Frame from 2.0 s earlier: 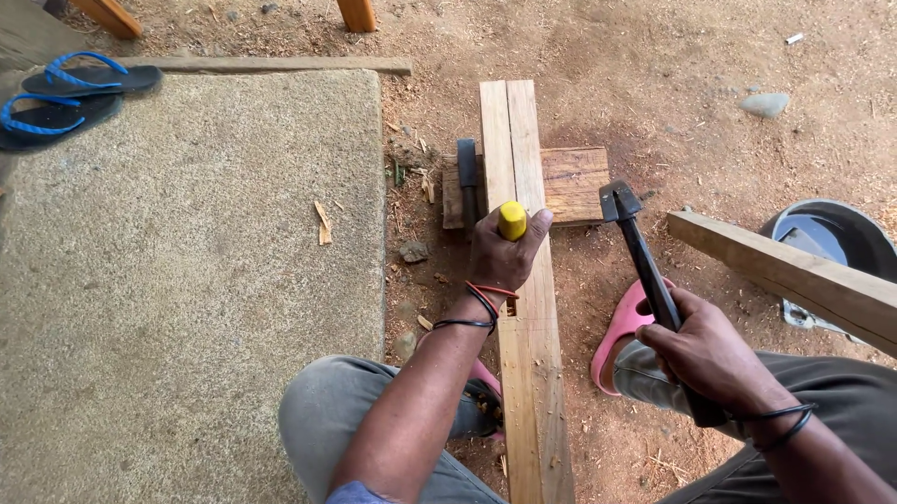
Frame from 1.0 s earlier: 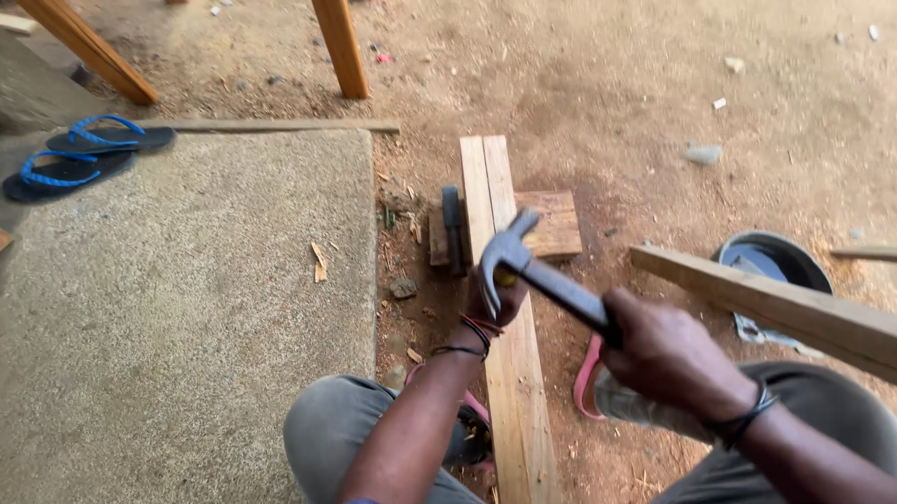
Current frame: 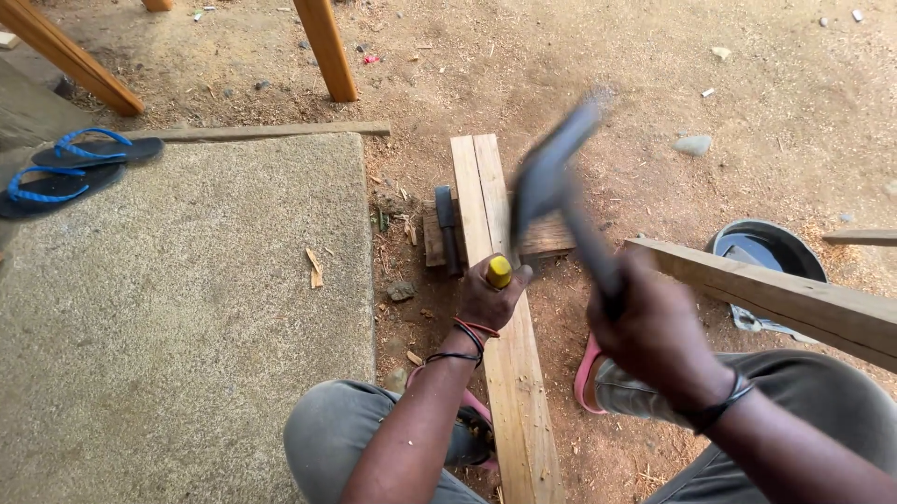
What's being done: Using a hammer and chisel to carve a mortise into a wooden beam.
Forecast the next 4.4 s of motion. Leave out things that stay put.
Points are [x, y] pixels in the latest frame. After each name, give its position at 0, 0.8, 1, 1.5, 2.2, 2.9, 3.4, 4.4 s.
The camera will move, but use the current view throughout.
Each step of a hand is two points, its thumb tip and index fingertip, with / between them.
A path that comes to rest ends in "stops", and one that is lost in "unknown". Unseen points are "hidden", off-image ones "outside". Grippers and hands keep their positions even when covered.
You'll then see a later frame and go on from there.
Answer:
claw hammer with dark handle: [583, 228] [598, 277] [591, 280] [600, 272] [661, 96] [677, 87] [580, 269] [592, 275]
chisel with yellow handle: [498, 281] [479, 217] [477, 217] [481, 236] [501, 243] [497, 254] [496, 300] [482, 249]
left hand: [528, 269]/[515, 277] [500, 201]/[495, 216] [494, 191]/[483, 212] [506, 212]/[498, 231] [522, 222]/[514, 233] [515, 232]/[507, 242] [516, 269]/[505, 280] [504, 218]/[494, 238]
right hand: [600, 300]/[621, 294] [608, 336]/[618, 325] [607, 336]/[616, 328] [610, 328]/[622, 325] [638, 210]/[677, 199] [619, 182]/[665, 175] [608, 327]/[617, 304] [606, 332]/[622, 321]

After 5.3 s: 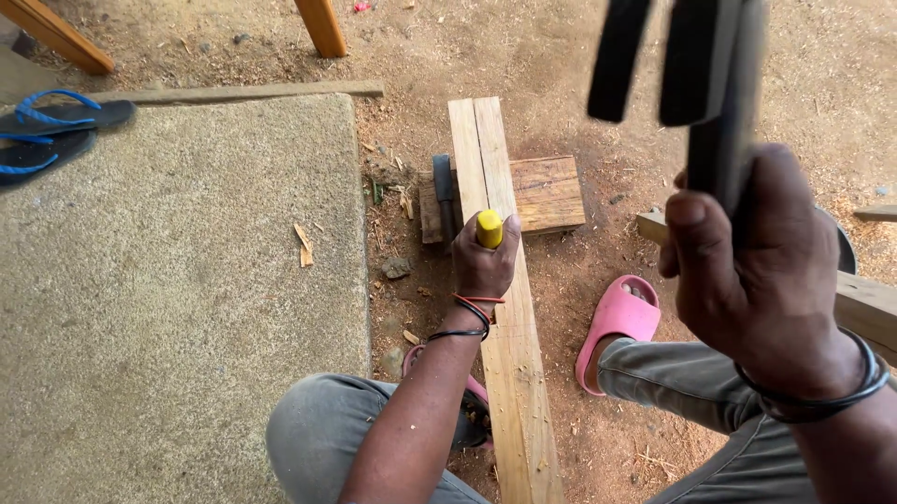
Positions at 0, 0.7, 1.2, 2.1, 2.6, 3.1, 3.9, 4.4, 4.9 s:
claw hammer with dark handle: [722, 98] [660, 81] [609, 117] [602, 282] [606, 272] [607, 266] [558, 241] [541, 255] [540, 241]
chisel with yellow handle: [488, 244] [495, 249] [493, 257] [481, 209] [481, 226] [480, 220] [491, 242] [492, 252] [496, 248]
left hand: [516, 215]/[502, 230] [524, 229]/[509, 237] [524, 236]/[512, 245] [502, 189]/[498, 203] [506, 198]/[490, 207] [505, 194]/[493, 207] [514, 222]/[506, 222] [515, 232]/[505, 221] [523, 238]/[518, 241]
right hand: [664, 209]/[683, 212] [614, 232]/[649, 230] [594, 248]/[635, 236] [604, 314]/[624, 335] [606, 302]/[622, 325] [606, 303]/[628, 323] [574, 292]/[613, 284] [562, 301]/[597, 292] [574, 286]/[608, 284]

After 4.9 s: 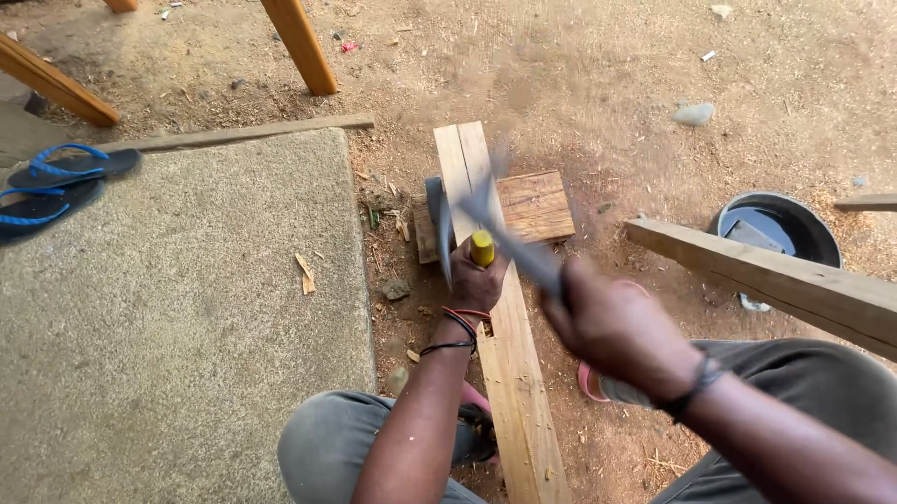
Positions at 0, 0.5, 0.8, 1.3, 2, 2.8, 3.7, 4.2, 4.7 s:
claw hammer with dark handle: [516, 249] [617, 281] [611, 289] [607, 294] [606, 289] [672, 166] [525, 281] [527, 307] [615, 308]
chisel with yellow handle: [482, 262] [476, 242] [467, 226] [457, 254] [466, 239] [484, 278] [481, 278] [476, 258] [472, 240]
left hand: [507, 250]/[503, 254] [498, 224]/[493, 236] [480, 200]/[465, 215] [479, 211]/[465, 227] [489, 206]/[481, 223] [510, 255]/[498, 266] [504, 265]/[497, 261] [513, 268]/[506, 265] [490, 216]/[488, 228]
right hand: [550, 288]/[583, 284] [610, 317]/[623, 332] [605, 320]/[620, 336] [605, 322]/[614, 339] [604, 324]/[620, 341] [612, 270]/[646, 265] [558, 337]/[592, 319] [557, 348]/[588, 338] [615, 338]/[628, 344]

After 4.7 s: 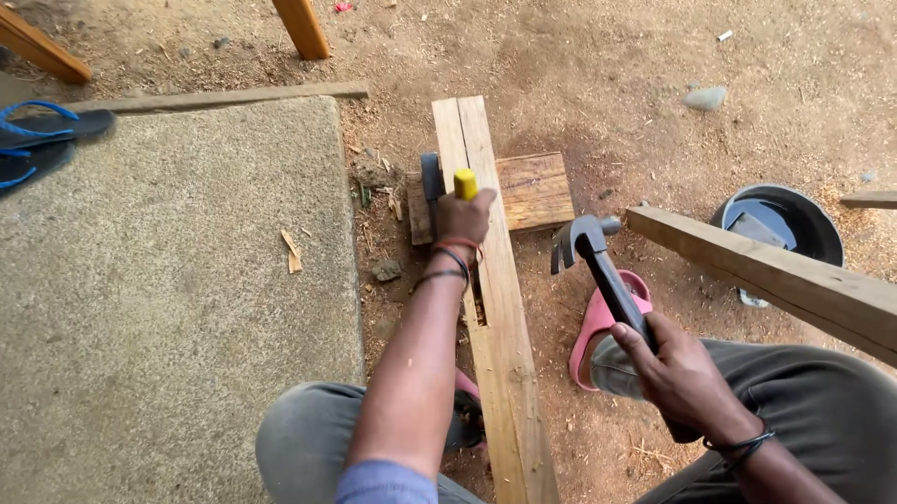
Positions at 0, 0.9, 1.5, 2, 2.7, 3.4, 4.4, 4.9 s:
claw hammer with dark handle: [615, 294] [613, 287] [609, 284] [612, 160] [606, 119] [511, 282] [592, 264] [607, 253]
chisel with yellow handle: [468, 214] [458, 219] [468, 223] [475, 253] [472, 255] hidden [453, 203] [464, 214]
left hand: [488, 188]/[486, 201] [484, 182]/[471, 192] [493, 190]/[481, 204] [498, 225]/[486, 233] [491, 239]/[486, 247] [494, 248]/[488, 248] [473, 177]/[468, 193] [487, 179]/[476, 194]
right hand: [612, 325]/[625, 331] [612, 320]/[625, 341] [604, 319]/[623, 336] [603, 283]/[645, 266] [574, 266]/[609, 263] [539, 329]/[575, 313] [602, 300]/[613, 307] [603, 290]/[612, 296]

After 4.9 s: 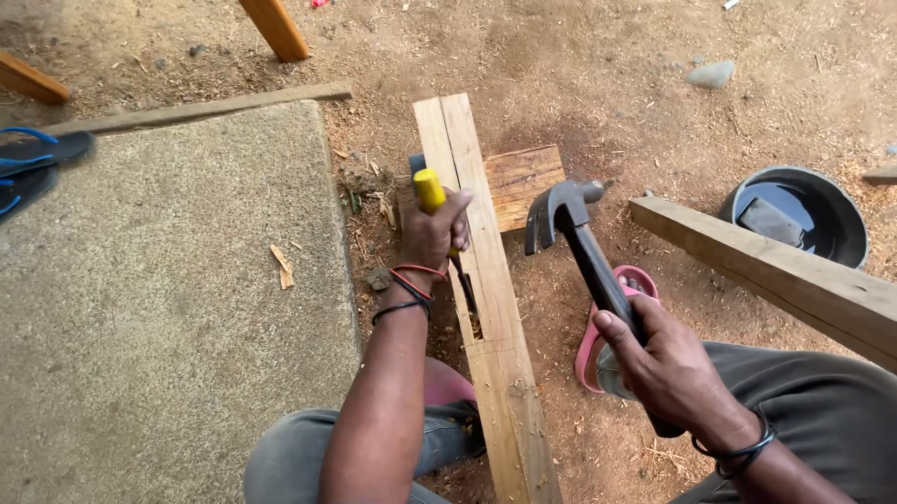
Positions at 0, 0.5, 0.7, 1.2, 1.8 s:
claw hammer with dark handle: [598, 273] [596, 279] [590, 280] [570, 288] [654, 263]
chisel with yellow handle: [446, 234] [445, 243] [450, 250] [450, 265] [473, 345]
left hand: [469, 196]/[457, 212] [469, 207]/[461, 221] [476, 218]/[467, 228] [474, 230]/[463, 245] [533, 418]/[525, 373]
right hand: [594, 315]/[605, 317] [594, 326]/[617, 335] [590, 330]/[612, 333] [577, 344]/[605, 329] [642, 308]/[649, 327]

